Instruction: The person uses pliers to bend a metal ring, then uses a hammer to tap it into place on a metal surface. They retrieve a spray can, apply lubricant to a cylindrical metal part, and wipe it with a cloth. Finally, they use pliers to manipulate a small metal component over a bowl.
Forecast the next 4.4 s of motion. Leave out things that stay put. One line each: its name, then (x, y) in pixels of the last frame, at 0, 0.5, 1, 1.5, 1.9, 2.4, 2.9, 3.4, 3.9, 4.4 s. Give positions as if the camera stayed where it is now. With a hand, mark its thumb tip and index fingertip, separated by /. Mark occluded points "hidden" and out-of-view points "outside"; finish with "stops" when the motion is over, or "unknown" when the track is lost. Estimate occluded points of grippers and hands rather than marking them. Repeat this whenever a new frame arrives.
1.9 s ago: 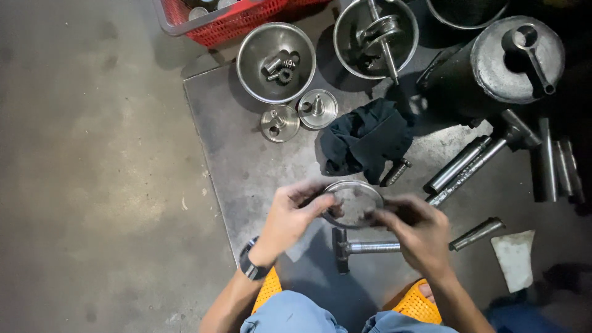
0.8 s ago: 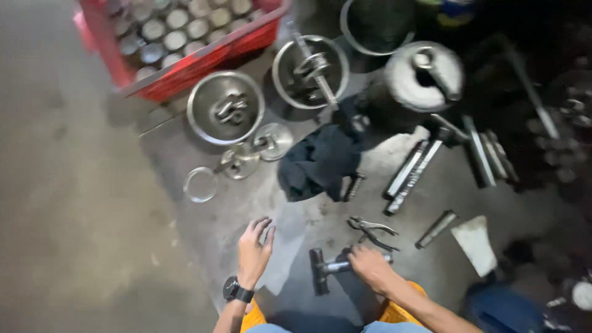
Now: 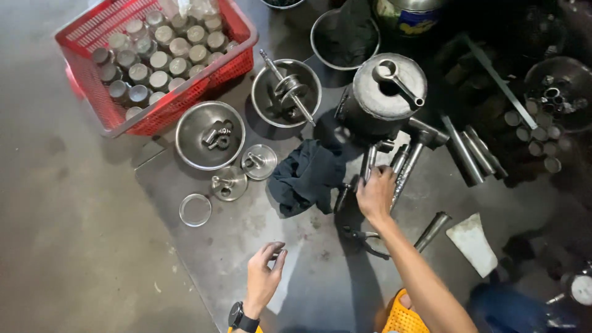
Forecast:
dark cloth: (307, 176) (299, 186) (329, 78) (359, 10) stops
hollow steel cylinder pin: (211, 135) (211, 135) (211, 135) (211, 135) (238, 135) (292, 136) (341, 141) (401, 129) hidden hidden
left hand: (284, 252)/(283, 244) (263, 207)/(264, 199) (314, 89)/(286, 45) (199, 137)/(198, 132) (232, 135)/(235, 128) (285, 141)/(258, 112) (333, 140)/(334, 116) (382, 119)/(389, 46) unknown
right hand: (363, 179)/(372, 169) (316, 194)/(309, 176) (351, 108)/(379, 73) (338, 33)/outside (299, 95)/(293, 71) (286, 140)/(283, 120) (344, 149)/(345, 124) (406, 92)/(429, 13) unknown

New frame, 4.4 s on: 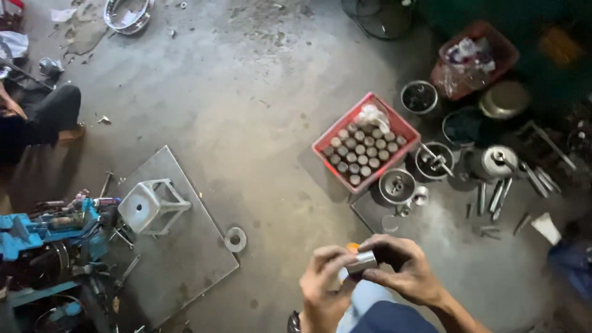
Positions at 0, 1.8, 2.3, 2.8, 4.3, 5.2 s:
hollow steel cylinder pin: (361, 263) hidden hidden outside outside outside
right hand: (365, 278)/(361, 251) outside outside unknown

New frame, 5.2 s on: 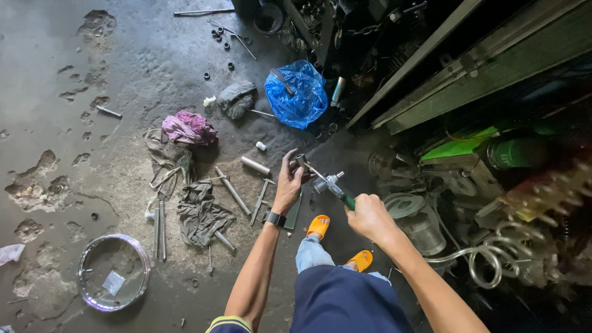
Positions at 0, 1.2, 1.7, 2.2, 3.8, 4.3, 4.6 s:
hollow steel cylinder pin: (298, 163) (309, 164) (313, 167) (477, 309) hidden hidden hidden
air blow gun with coiled hose: (339, 192) (356, 197) (359, 200) (519, 204) outside outside hidden
left hand: (302, 168)/(298, 151) (315, 170)/(312, 156) (317, 173)/(317, 156) (476, 313)/(501, 293) unknown
right hand: (347, 209)/(356, 211) (360, 215)/(371, 220) (364, 217)/(373, 221) (473, 195)/(479, 174) outside outside (476, 22)/(477, 29)

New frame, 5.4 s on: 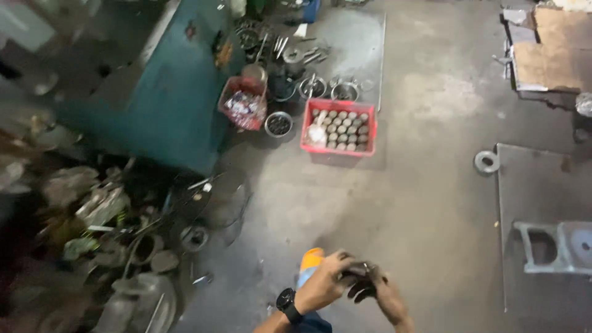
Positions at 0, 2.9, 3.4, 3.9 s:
dark cloth: (282, 87) (282, 87) (274, 90) (310, 42)
right hand: (380, 263)/(361, 267) (349, 39)/(347, 41) (280, 99)/(278, 98) (299, 29)/(299, 30)

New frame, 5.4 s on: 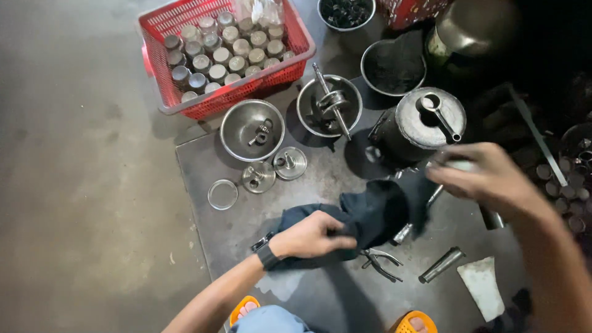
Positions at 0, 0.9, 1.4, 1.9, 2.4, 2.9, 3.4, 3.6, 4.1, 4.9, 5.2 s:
dark cloth: (361, 217) (321, 212) (326, 212) (327, 206) (328, 205) (324, 212) (333, 205) (337, 204) (337, 209) (338, 186) (321, 158)
hollow steel cylinder pin: hidden (310, 210) (311, 212) (321, 213) (323, 213) (330, 201) (329, 216) (334, 219) (368, 164) (404, 105) (404, 105)
left hand: (348, 246)/(341, 238) (304, 218)/(315, 210) (300, 211)/(308, 210) (314, 223)/(315, 213) (316, 222)/(315, 216) (304, 216)/(310, 209) (320, 221)/(317, 213) (326, 229)/(319, 218) (319, 219)/(313, 210) (334, 181)/(332, 159) (323, 178)/(310, 142)
right hand: (430, 176)/(435, 167) (343, 200)/(342, 187) (335, 211)/(331, 199) (327, 223)/(326, 203) (325, 222)/(325, 201) (336, 207)/(333, 211) (339, 209)/(335, 224) (335, 208)/(336, 227) (371, 175)/(376, 161) (341, 214)/(372, 136) (322, 172)/(332, 126)

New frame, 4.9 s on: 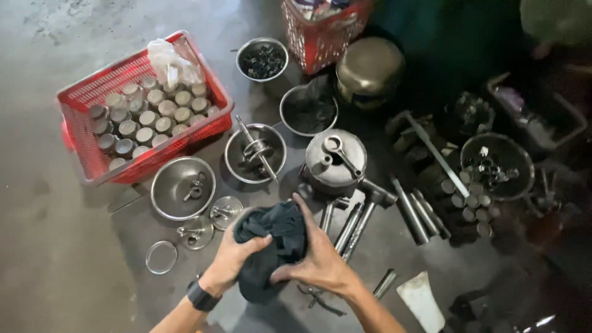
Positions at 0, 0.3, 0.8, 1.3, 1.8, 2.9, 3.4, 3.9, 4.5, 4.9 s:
dark cloth: (271, 245) (255, 217) (300, 90) stops
metal pliers: (319, 300) (319, 300) (319, 300) (319, 300) (336, 282) (305, 271) (224, 148) (201, 160) (201, 168) (199, 171)
small needle bearing cage: (197, 183) (197, 183) (197, 183) (197, 183) (197, 183) (198, 165) (184, 166) (192, 167) (193, 173) (192, 175)
left hand: (268, 240)/(267, 216) (258, 238)/(242, 204) (217, 243)/(218, 228) (210, 217)/(212, 209) (185, 205)/(188, 199) (197, 172)/(200, 170) (184, 172)/(184, 166) (196, 173)/(193, 161) (188, 173)/(198, 167) (189, 175)/(197, 168)
right hand: (271, 279)/(291, 194) (257, 231)/(261, 185) (300, 98)/(318, 71) (299, 221)/(289, 212) (324, 292)/(319, 282) (300, 279)/(298, 267) (224, 165)/(228, 170) (212, 167)/(216, 162) (210, 177)/(214, 173) (210, 180)/(213, 176)

